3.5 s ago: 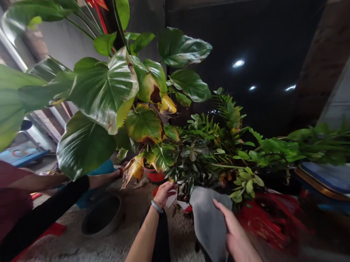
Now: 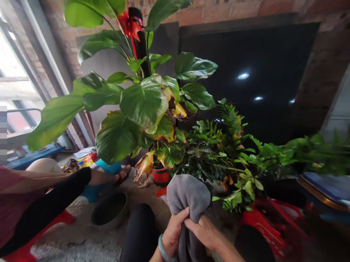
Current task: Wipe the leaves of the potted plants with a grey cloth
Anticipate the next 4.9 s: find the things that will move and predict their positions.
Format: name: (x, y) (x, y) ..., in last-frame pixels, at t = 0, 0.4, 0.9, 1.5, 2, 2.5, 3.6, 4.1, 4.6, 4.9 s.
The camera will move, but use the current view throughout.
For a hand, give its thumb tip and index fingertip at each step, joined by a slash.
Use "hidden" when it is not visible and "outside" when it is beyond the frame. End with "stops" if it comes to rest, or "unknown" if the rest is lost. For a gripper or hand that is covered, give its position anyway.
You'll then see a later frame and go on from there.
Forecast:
grey cloth: (189, 207) (186, 204) (193, 191) (207, 183) (207, 182) (207, 184) (195, 167) (213, 170) (215, 178) (211, 173)
left hand: (190, 207)/(192, 204) (190, 203)/(189, 199) (197, 188)/(196, 185) (210, 179)/(209, 177) (212, 180)/(211, 176) (208, 184)/(208, 176) (196, 164)/(195, 166) (215, 165)/(212, 163) (219, 175)/(215, 167) (213, 170)/(207, 163)
right hand: (183, 221)/(177, 212) (210, 193)/(209, 190) (210, 179)/(210, 179) (212, 186)/(215, 188) (215, 186)/(216, 186) (213, 187)/(215, 188) (211, 187)/(210, 185) (209, 186)/(209, 187) (208, 182)/(204, 181) (210, 184)/(212, 188)

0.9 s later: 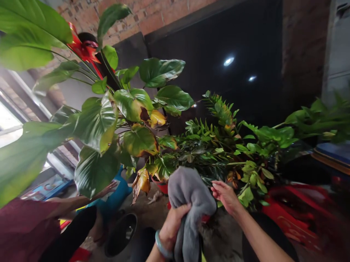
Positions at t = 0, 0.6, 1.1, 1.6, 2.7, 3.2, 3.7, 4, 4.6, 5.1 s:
grey cloth: (191, 205) (203, 193) (204, 191) (203, 195) (186, 178) (206, 176) (210, 187) (207, 178) (208, 206) (197, 206)
left hand: (193, 202)/(195, 196) (204, 188)/(205, 185) (207, 189)/(208, 182) (202, 196)/(204, 184) (185, 175)/(187, 176) (206, 172)/(205, 167) (211, 183)/(209, 172) (207, 176)/(202, 167) (212, 198)/(205, 181) (202, 200)/(196, 186)
right hand: (210, 184)/(212, 183) (217, 190)/(220, 191) (219, 190)/(221, 190) (216, 191)/(220, 192) (214, 192)/(213, 190) (212, 192)/(214, 191) (212, 186)/(209, 185) (215, 188)/(218, 192) (217, 191)/(219, 192) (215, 191)/(219, 191)

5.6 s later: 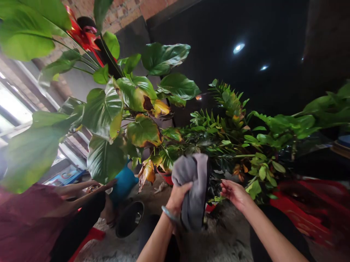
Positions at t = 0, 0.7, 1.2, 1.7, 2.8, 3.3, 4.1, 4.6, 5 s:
grey cloth: (192, 188) (188, 209) (183, 209) (179, 196) (180, 194) (182, 198) (185, 205) (185, 206) (169, 154)
left hand: (196, 185)/(190, 175) (189, 197)/(189, 194) (184, 200)/(186, 197) (179, 191)/(181, 189) (179, 185)/(181, 182) unknown

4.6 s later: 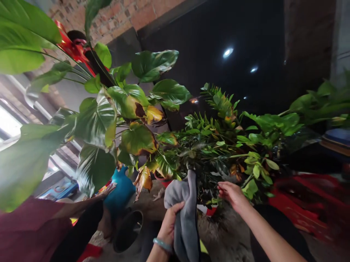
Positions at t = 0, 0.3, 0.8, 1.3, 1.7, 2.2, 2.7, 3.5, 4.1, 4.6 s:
grey cloth: (184, 211) (164, 158) (193, 162) (206, 164) (211, 201) (206, 200) (197, 190) (183, 191) (172, 183) (180, 200)
left hand: (184, 201)/(188, 197) (168, 162)/(167, 157) (196, 163)/(193, 158) (207, 167)/(201, 154) (213, 193)/(207, 181) (211, 190)/(208, 178) (199, 188)/(192, 176) (181, 193)/(181, 182) (173, 182)/(174, 178) (179, 196)/(179, 191)

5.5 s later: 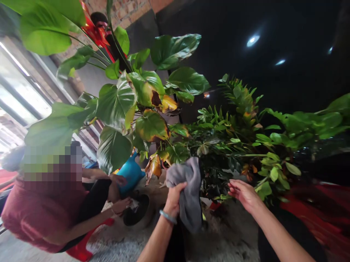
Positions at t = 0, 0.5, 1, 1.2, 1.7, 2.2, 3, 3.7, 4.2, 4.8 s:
grey cloth: (188, 192) (188, 193) (201, 211) (203, 215) (207, 221) (198, 209) (222, 188) (206, 195) (199, 196) (195, 202)
right hand: (227, 182)/(232, 181) (229, 179)/(233, 182) (207, 195)/(206, 197) (207, 198)/(205, 195) (212, 207)/(212, 199) (225, 175)/(228, 178) unknown

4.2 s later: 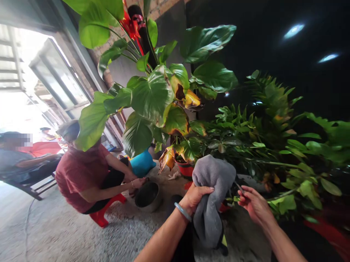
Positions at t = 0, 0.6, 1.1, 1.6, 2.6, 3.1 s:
grey cloth: (212, 193) (206, 198) (200, 177) (198, 170) (229, 162) (235, 172)
left hand: (217, 193)/(214, 182) (207, 190)/(209, 186) (203, 175)/(204, 173) (199, 171)/(202, 171) (229, 168)/(232, 163) (236, 174)/(236, 166)
right hand: (241, 192)/(243, 188) (240, 193)/(239, 188) (239, 193)/(239, 188) (237, 191)/(238, 188) (251, 182)/(239, 184) (254, 185)/(241, 186)

